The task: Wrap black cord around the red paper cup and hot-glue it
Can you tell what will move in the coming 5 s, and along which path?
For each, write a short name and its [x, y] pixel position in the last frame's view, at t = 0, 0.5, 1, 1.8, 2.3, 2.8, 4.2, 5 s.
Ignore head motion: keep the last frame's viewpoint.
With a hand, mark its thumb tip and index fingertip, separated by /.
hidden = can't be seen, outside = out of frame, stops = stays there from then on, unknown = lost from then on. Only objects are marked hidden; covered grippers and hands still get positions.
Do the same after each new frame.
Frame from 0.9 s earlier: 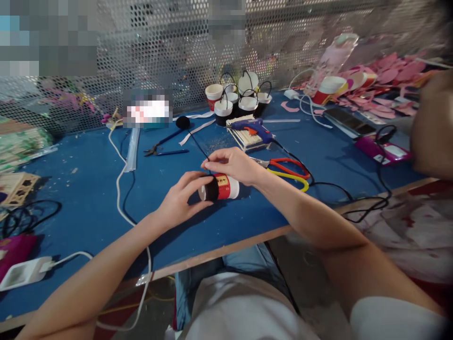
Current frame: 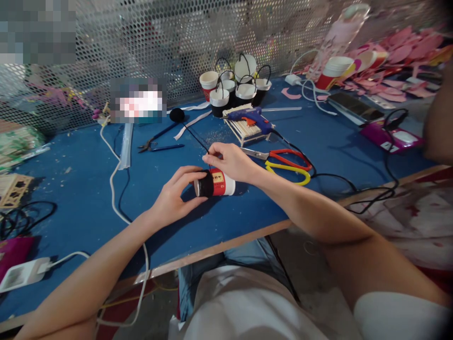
red and white paper cup: [215, 183] [214, 185] [217, 185] [215, 185] [222, 193] [211, 181] [201, 172] [198, 168]
black cord: [199, 142] [196, 146] [199, 146] [199, 146] [197, 152] [192, 141] stops
blue hot glue gun: [253, 116] [253, 116] [253, 116] [253, 116] [253, 116] [250, 115] [232, 151] [232, 159]
left hand: [205, 197]/[207, 176] [205, 192]/[201, 175] [206, 201]/[205, 175] [208, 199]/[205, 176] [211, 207]/[214, 180] [202, 195]/[202, 171] [195, 183]/[193, 164] [195, 182]/[192, 161]
right hand: [202, 157]/[211, 162] [201, 164]/[209, 168] [204, 162]/[212, 166] [202, 163]/[210, 167] [204, 157]/[209, 163] [252, 127]/[253, 124] [229, 163]/[238, 168] [231, 170]/[239, 172]

